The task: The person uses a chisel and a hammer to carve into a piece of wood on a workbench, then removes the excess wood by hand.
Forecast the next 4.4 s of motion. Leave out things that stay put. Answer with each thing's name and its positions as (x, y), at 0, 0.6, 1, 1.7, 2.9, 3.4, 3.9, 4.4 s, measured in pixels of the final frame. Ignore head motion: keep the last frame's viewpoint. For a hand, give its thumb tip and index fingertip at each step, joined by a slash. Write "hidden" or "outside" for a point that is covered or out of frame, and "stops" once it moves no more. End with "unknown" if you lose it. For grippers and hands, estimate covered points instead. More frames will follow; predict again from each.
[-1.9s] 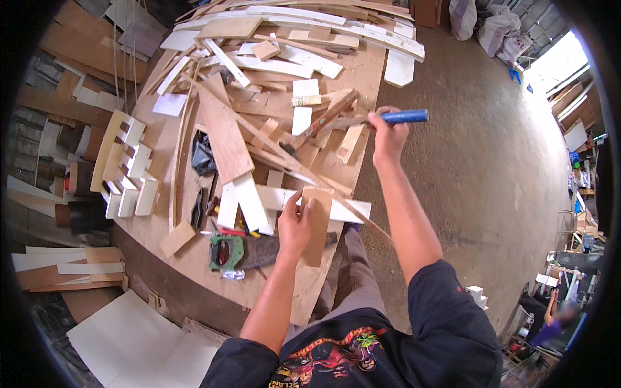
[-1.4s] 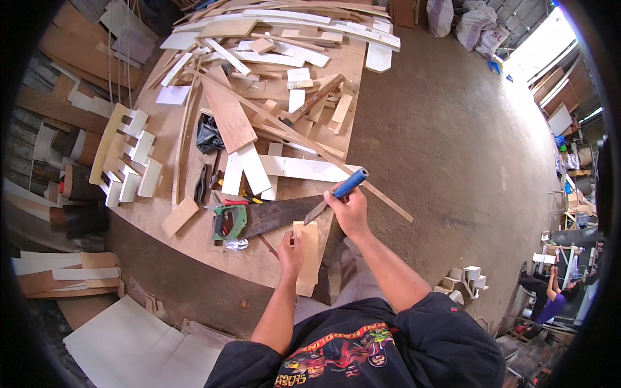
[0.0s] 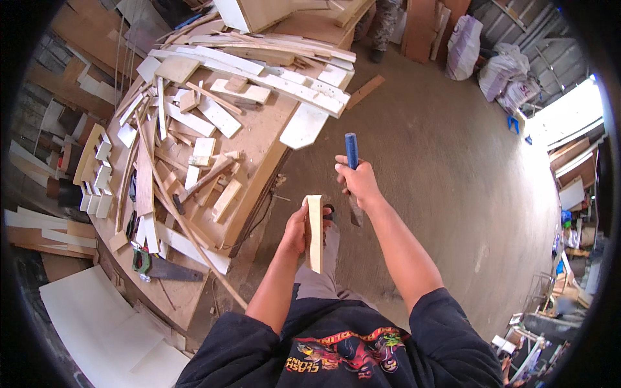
blue-handled chisel: (354, 178) (309, 96) (301, 93) (311, 91) (350, 86) (347, 84) (336, 83) (329, 95)
light rectangular wood block: (314, 234) (322, 174) (320, 161) (326, 114) (331, 92) (321, 90) (317, 93) (313, 84)
left hand: (303, 201)/(320, 201) (308, 165)/(319, 167) (299, 155)/(312, 155) (304, 120)/(314, 122) (319, 94)/(314, 101) (350, 111)/(330, 103) (345, 109)/(326, 106) (332, 99)/(315, 101)
right hand: (338, 164)/(337, 162) (296, 84)/(301, 87) (294, 93)/(298, 92) (304, 91)/(292, 89) (341, 92)/(347, 85) (354, 94)/(348, 87) (349, 94)/(341, 91) (341, 97)/(333, 95)

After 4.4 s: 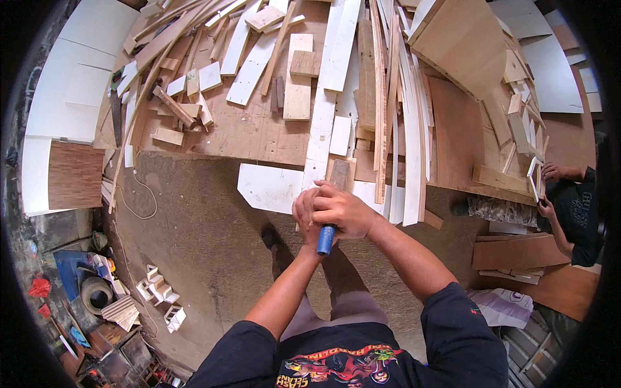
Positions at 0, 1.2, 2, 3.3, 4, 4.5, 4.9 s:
blue-handled chisel: (333, 209) (163, 204) (117, 168) (72, 144) (95, 172) (165, 185) (303, 191)
yellow-handled hammer: hidden hidden hidden (102, 56) (171, 143) (306, 191) (356, 240)
left hand: (338, 209)/(324, 189) (159, 199)/(172, 192) (116, 158)/(123, 166) (65, 152)/(71, 156) (87, 165)/(93, 172) (140, 181)/(168, 175) (320, 184)/(313, 193)
right hand: (326, 230)/(318, 223) (178, 173)/(176, 163) (126, 116)/(129, 111) (103, 56)/(102, 49) (190, 191)/(198, 168) (282, 233)/(296, 228) (344, 268)/(353, 268)

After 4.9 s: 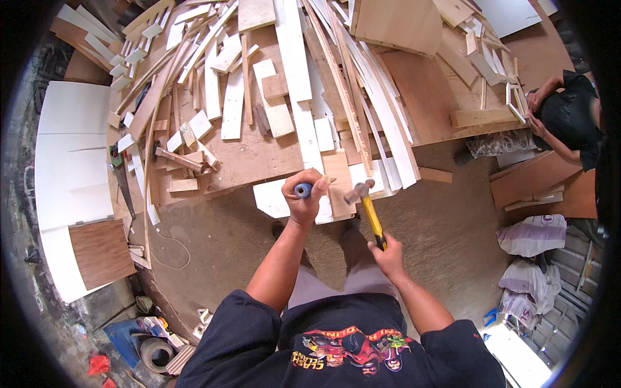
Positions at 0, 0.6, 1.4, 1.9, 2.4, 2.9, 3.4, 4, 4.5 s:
blue-handled chisel: (310, 188) (340, 188) (344, 191) (344, 188) (346, 192) stops
yellow-handled hammer: (372, 215) (389, 247) (403, 236) (384, 213) (386, 208) (371, 188) (358, 181) (364, 179) (397, 150)
long thin plywood strips: (344, 87) (344, 87) (344, 87) (344, 87) (344, 87) (344, 87) (344, 87) (344, 87) (374, 90)
left hand: (319, 178)/(318, 187) (365, 197)/(356, 202) (366, 196)/(357, 205) (366, 193)/(358, 203) (368, 199)/(359, 208) (369, 199)/(362, 205) (369, 202)/(362, 205) (369, 203)/(361, 208) (367, 200)/(357, 208)
right hand: (369, 242)/(377, 240) (372, 257)/(382, 262) (387, 253)/(394, 256) (380, 240)/(385, 236) (383, 234)/(387, 229) (357, 215)/(361, 220) (371, 206)/(360, 212) (368, 205)/(371, 198) (393, 173)/(389, 171)

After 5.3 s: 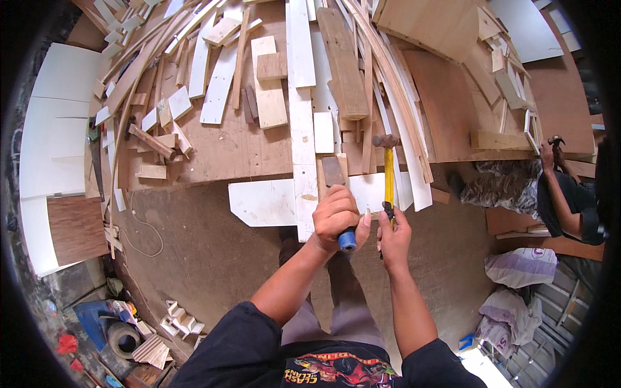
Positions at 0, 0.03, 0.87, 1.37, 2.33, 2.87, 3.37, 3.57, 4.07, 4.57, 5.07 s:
yellow-handled hammer: (389, 184) (390, 184) (375, 200) (360, 193) (389, 213) (392, 212) (389, 213) (393, 215) (384, 275) (382, 287) (385, 289)
right hand: (382, 212)/(382, 207) (381, 213)/(382, 208) (345, 230)/(358, 231) (346, 222)/(354, 224) (379, 246)/(380, 247) (380, 245)/(382, 245) (379, 247)/(381, 245) (384, 251)/(387, 247) (386, 282)/(394, 277) (383, 276)/(393, 279) (385, 277)/(396, 282)

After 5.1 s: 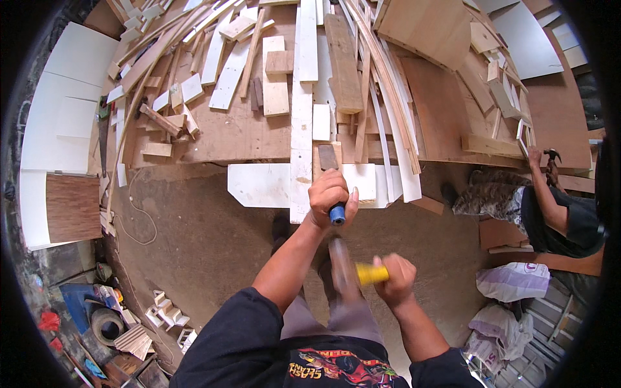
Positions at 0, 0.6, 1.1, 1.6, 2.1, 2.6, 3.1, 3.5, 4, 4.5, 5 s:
yellow-handled hammer: (372, 275) (360, 253) (370, 259) (392, 265) (380, 234) (383, 226) (363, 183) (354, 178) (354, 180) (354, 179) (378, 214)
left hand: (354, 191)/(342, 202) (354, 186)/(343, 199) (355, 185)/(344, 197) (357, 204)/(344, 214) (352, 201)/(341, 210) (373, 213)/(367, 201) (371, 195)/(354, 194) (361, 188)/(350, 191) (345, 181)/(335, 189) (349, 182)/(340, 192) (348, 181)/(340, 192)
right hand: (372, 262)/(383, 268) (371, 251)/(382, 260) (379, 250)/(388, 260) (380, 263)/(386, 267) (365, 246)/(369, 253) (367, 239)/(369, 246) (349, 193)/(347, 194) (350, 192)/(340, 189) (339, 192)/(343, 183) (341, 194)/(343, 184) (365, 224)/(367, 218)

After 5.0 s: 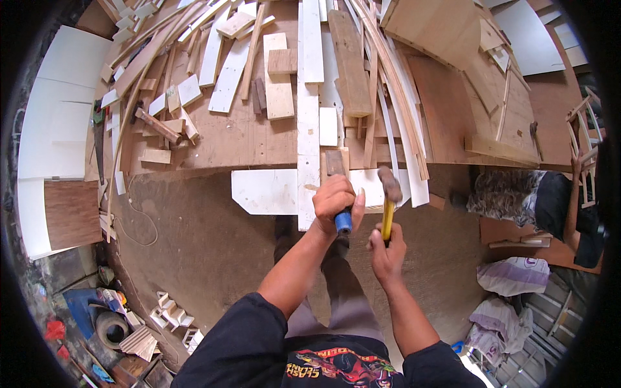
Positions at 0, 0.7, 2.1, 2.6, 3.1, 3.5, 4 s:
yellow-handled hammer: (387, 219) (378, 284) (362, 290) (365, 291) (364, 263) (362, 268) (370, 287)
right hand: (374, 230)/(376, 223) (363, 279)/(374, 277) (356, 283)/(368, 281) (357, 284)/(371, 282) (359, 267)/(374, 267) (360, 271)/(373, 272) (363, 272)/(378, 273)

